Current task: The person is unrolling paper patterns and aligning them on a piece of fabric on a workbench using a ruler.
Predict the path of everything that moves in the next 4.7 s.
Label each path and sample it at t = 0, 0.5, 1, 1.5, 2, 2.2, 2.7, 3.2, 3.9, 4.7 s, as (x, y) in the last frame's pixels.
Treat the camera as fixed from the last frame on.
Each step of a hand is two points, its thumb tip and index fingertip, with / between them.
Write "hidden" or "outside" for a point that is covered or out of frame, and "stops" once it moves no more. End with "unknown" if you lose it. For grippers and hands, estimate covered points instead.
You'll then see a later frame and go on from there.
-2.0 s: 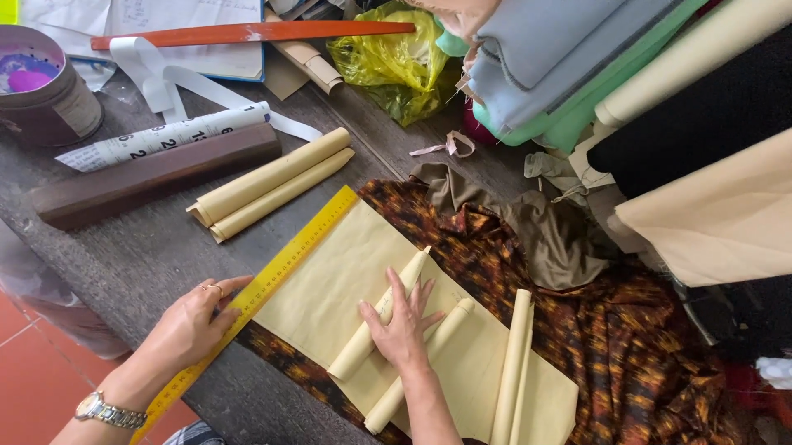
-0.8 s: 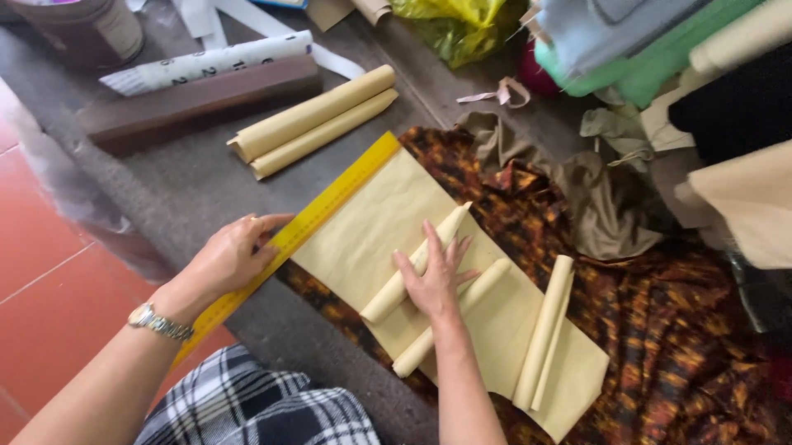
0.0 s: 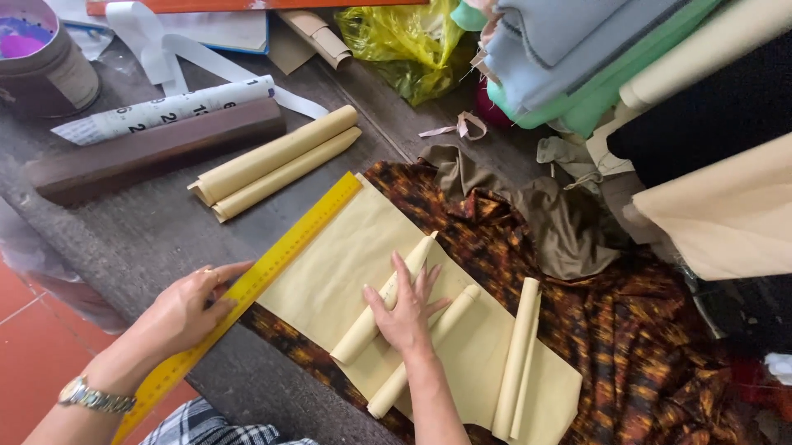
right hand: (366, 289)/(392, 254) (365, 292)/(395, 257) (363, 291)/(393, 256) (361, 292)/(392, 256) (363, 290)/(390, 255) (364, 292)/(390, 255) (362, 292)/(406, 250) (370, 287)/(428, 258) (403, 282)/(426, 249) (406, 288)/(407, 256)

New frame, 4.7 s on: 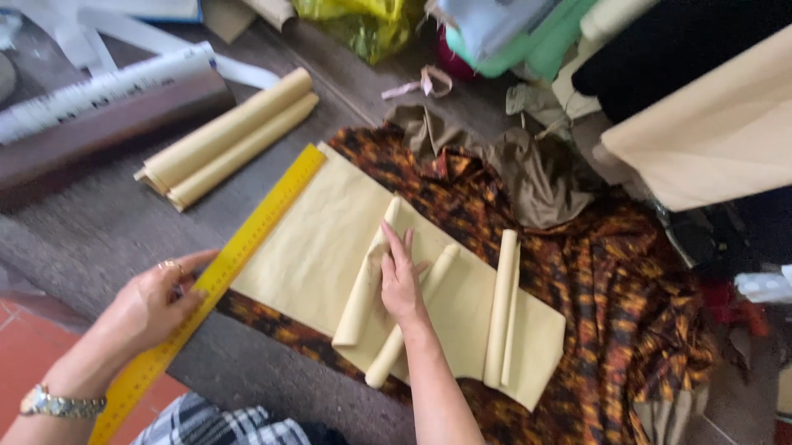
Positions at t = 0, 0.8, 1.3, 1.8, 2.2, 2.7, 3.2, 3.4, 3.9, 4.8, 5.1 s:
long double-rolled paper pattern: (229, 138) (229, 138) (229, 138) (229, 138) (229, 138) (229, 138) (229, 138) (229, 138) (236, 131) (359, 232) (363, 234)
short curled paper pattern with handwriting: (391, 294) (393, 300) (402, 303) (401, 306) (400, 305) (379, 305) (369, 294) (375, 299) (374, 290) (394, 315) (394, 315)
left hand: (193, 296)/(217, 254) (189, 300)/(212, 256) (205, 296)/(208, 257) (294, 332)/(298, 280) (344, 333)/(399, 295) (313, 307)/(313, 263) (298, 297)/(330, 282) (295, 300)/(333, 278) (197, 167)/(216, 145) (327, 271)/(319, 224) (318, 275)/(348, 236)
right hand: (386, 256)/(384, 224) (371, 260)/(376, 252) (399, 271)/(394, 248) (402, 273)/(399, 249) (407, 270)/(415, 240) (394, 275)/(398, 253) (357, 269)/(367, 239) (347, 269)/(364, 240) (341, 264)/(356, 236) (361, 246)/(400, 220) (366, 249)/(401, 208)

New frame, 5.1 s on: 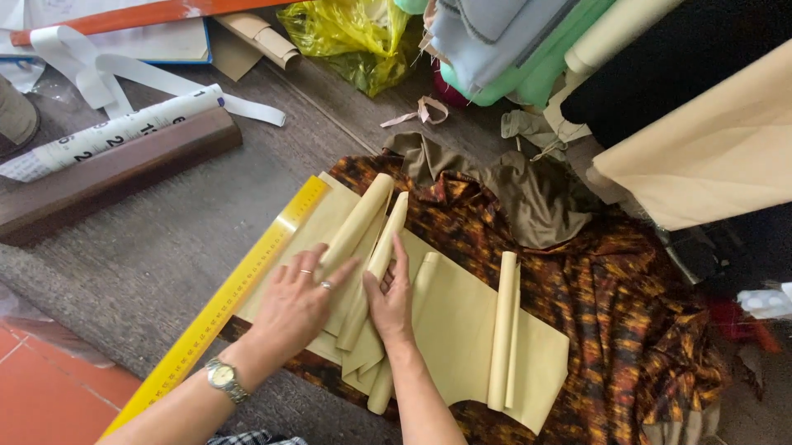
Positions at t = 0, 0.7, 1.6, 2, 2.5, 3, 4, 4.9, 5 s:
yellow ruler: (218, 309) (218, 309) (211, 317) (253, 366) (260, 350) (231, 286) (184, 252) (168, 258) (164, 258)
long double-rolled paper pattern: (361, 257) (377, 257) (361, 262) (368, 257) (354, 258) (319, 247) (304, 238) stops
left hand: (319, 298)/(347, 259) (356, 307)/(364, 259) (203, 352)/(182, 340) (193, 427)/(189, 397) (194, 411)/(241, 368) (211, 350)/(228, 290) (173, 299)/(187, 244) (174, 285)/(174, 237) (173, 279)/(176, 232)
right hand: (365, 271)/(398, 231) (361, 269)/(399, 232) (364, 276)/(362, 256) (363, 274)/(364, 253) stops

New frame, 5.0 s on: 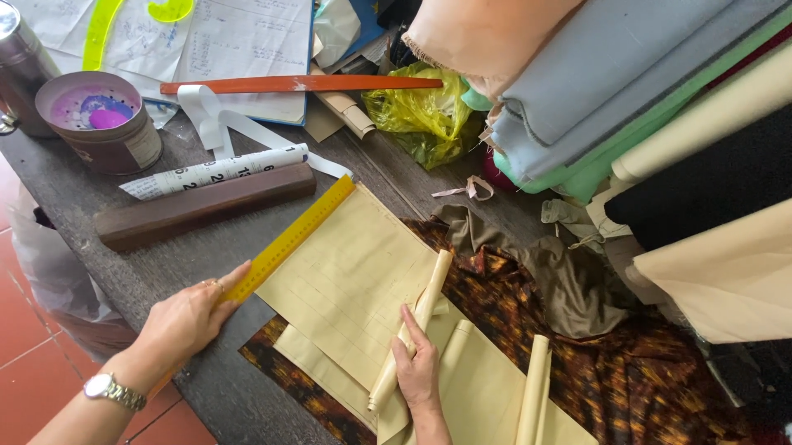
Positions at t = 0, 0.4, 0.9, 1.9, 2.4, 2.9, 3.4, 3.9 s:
yellow ruler: (247, 284) (248, 272) (248, 271) (249, 269) (243, 271) (238, 275) (243, 274) (252, 265)
left hand: (234, 303)/(245, 262) (237, 290)/(247, 250) (227, 284)/(252, 249) (222, 287)/(251, 249) (222, 287)/(249, 248) stops
right hand: (396, 338)/(404, 306) (396, 338)/(404, 306) (398, 336)/(406, 306) (397, 338)/(405, 308) (406, 328)/(438, 297) (418, 329)/(413, 309) (412, 326)/(410, 319) (412, 327)/(409, 317)

